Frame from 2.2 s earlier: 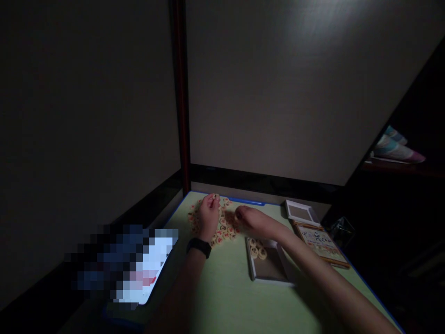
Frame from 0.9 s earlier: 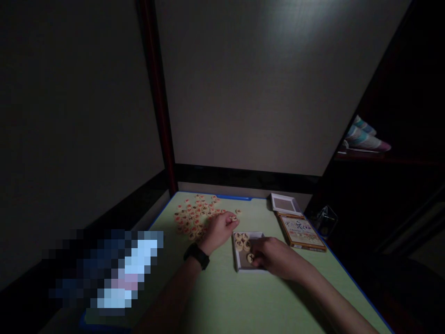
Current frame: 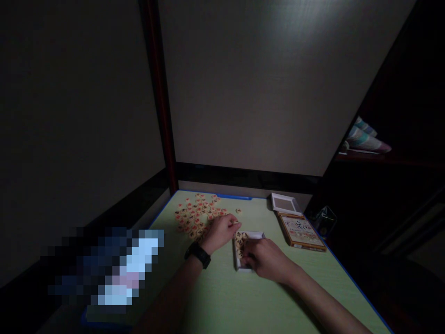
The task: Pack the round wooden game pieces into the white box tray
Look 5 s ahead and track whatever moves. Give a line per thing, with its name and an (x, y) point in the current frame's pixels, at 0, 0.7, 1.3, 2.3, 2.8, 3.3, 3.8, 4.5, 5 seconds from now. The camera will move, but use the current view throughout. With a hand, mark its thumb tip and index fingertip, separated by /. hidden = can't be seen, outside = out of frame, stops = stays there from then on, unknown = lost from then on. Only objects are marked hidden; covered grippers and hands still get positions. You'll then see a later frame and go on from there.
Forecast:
round wooden game piece: hidden (246, 241) (245, 252) (244, 248) (246, 247) stops
left hand: (239, 224)/(239, 226) (250, 251)/(251, 243) (242, 224)/(237, 229) (238, 229)/(234, 238) (237, 228)/(234, 239) (232, 222)/(230, 230) (209, 210)/(207, 211) (202, 248)/(206, 250) (202, 252)/(207, 251)
right hand: (246, 260)/(247, 263) (249, 245)/(237, 237) (247, 259)/(242, 259) (245, 260)/(239, 252) (245, 261)/(242, 252) (263, 225)/(262, 224) (265, 222)/(262, 221) stops

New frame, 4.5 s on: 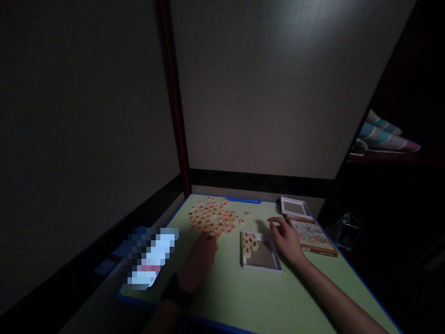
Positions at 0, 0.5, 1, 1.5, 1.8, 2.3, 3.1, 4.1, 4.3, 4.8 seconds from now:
round wooden game piece: (216, 245) (217, 247) (227, 245) (237, 245) stops
round wooden game piece: (246, 213) (246, 213) (246, 213) (246, 213) (246, 213) (246, 213) (246, 213) (246, 213) (247, 212) (255, 213)
left hand: (212, 246)/(217, 249) (212, 251)/(217, 250) (223, 248)/(225, 250) (228, 249)/(234, 247) (210, 233)/(212, 235) (186, 211)/(192, 207) (188, 219)/(192, 216) (209, 216)/(211, 219) (208, 218)/(210, 222) (216, 220)/(216, 226)
right hand: (271, 223)/(267, 223) (271, 224)/(267, 223) (270, 225)/(266, 224) (271, 225)/(267, 223) (270, 225)/(266, 224) (270, 225)/(266, 225) (270, 226)/(265, 226) (255, 217)/(250, 212) (251, 216)/(246, 214) (259, 217)/(254, 216)

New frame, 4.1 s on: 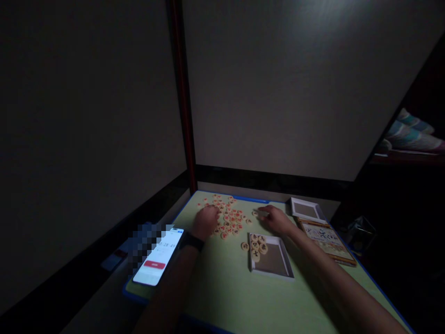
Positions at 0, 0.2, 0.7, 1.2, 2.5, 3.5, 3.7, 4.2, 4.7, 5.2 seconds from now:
round wooden game piece: (255, 212) (255, 212) (264, 214) (268, 245) (264, 257) stops
round wooden game piece: hidden hidden hidden hidden hidden (245, 215) (261, 227) (267, 249) (261, 256) (262, 253)
left hand: (215, 214)/(217, 217) (214, 216)/(216, 220) (223, 219)/(222, 225) (226, 221)/(225, 226) (226, 221)/(227, 225) (246, 215)/(244, 216) (262, 229)/(260, 227) (258, 255)/(257, 238) (253, 260)/(253, 248) (254, 262)/(252, 247)
right hand: (263, 218)/(258, 212) (258, 216)/(253, 214) (268, 218)/(262, 216) (274, 258)/(270, 252) (268, 260)/(271, 257) (273, 237)/(274, 239) (268, 238)/(263, 229) (268, 252)/(268, 259) (265, 265)/(264, 260) (273, 263)/(265, 253)

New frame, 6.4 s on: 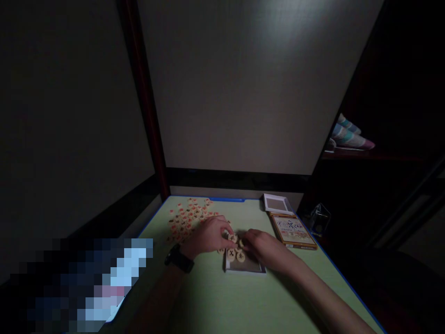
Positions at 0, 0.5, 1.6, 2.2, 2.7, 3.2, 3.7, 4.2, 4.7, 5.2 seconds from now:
round wooden game piece: (220, 250) (220, 250) (220, 250) (220, 250) (220, 250) (220, 250) (220, 250) (220, 250) (221, 251) (230, 265)
round wooden game piece: (227, 222) (227, 222) (227, 222) (227, 222) (227, 222) (227, 222) (226, 220) (226, 218) (248, 244) (253, 259)
left hand: (235, 249)/(234, 240) (237, 253)/(233, 244) (238, 264)/(234, 252) (237, 260)/(231, 251) (202, 210)/(204, 216) (188, 225)/(191, 223) (187, 226)/(192, 227) (188, 224)/(192, 227) (221, 257)/(210, 263) (227, 266)/(224, 270)
right hand: (247, 246)/(244, 246) (243, 247)/(238, 245) (243, 253)/(245, 262) (245, 249)/(246, 260) (254, 231)/(255, 239) (237, 222)/(232, 225) (230, 223)/(229, 225) (232, 220)/(229, 223) (250, 250)/(243, 247) (264, 263)/(255, 263)

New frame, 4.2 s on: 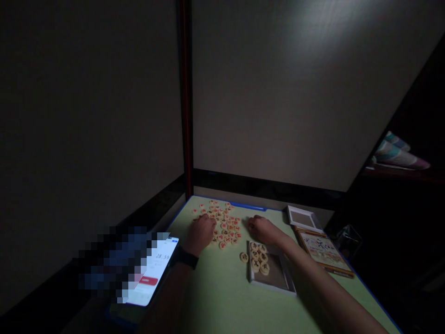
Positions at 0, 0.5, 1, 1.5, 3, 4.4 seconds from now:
round wooden game piece: (243, 257) (244, 259) (253, 276) (255, 277) (256, 277) hidden
round wooden game piece: (250, 225) (277, 258) (280, 275) (278, 277) (264, 278) hidden
left hand: (211, 226)/(214, 230) (245, 266)/(235, 270) (252, 277)/(248, 280) (251, 272)/(248, 280) (249, 269)/(249, 278) (211, 223)/(211, 226)
right hand: (254, 228)/(250, 231) (277, 264)/(269, 260) (291, 282)/(281, 279) (288, 280)/(278, 281) (271, 282)/(263, 292) (244, 253)/(241, 251)

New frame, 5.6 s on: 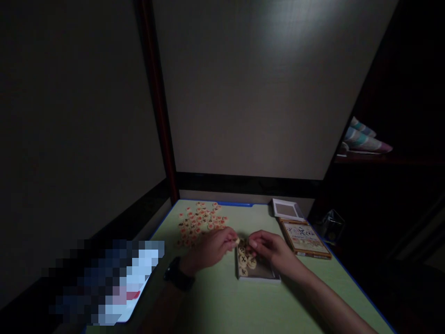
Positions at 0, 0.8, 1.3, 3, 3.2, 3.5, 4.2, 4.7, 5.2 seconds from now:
round wooden game piece: (237, 240) (227, 249) stops
round wooden game piece: (250, 246) (250, 266) (247, 271) hidden hidden hidden hidden hidden hidden
left hand: (234, 243)/(234, 244) (240, 282)/(235, 278) (244, 283)/(240, 286) (191, 246)/(196, 245) unknown
right hand: (249, 244)/(248, 246) (252, 266)/(256, 265) (252, 272)/(247, 277) (260, 260)/(255, 266) (256, 258)/(251, 264) (258, 253)/(261, 257) (263, 268)/(260, 269) (259, 268)/(258, 275) (264, 251)/(263, 260)

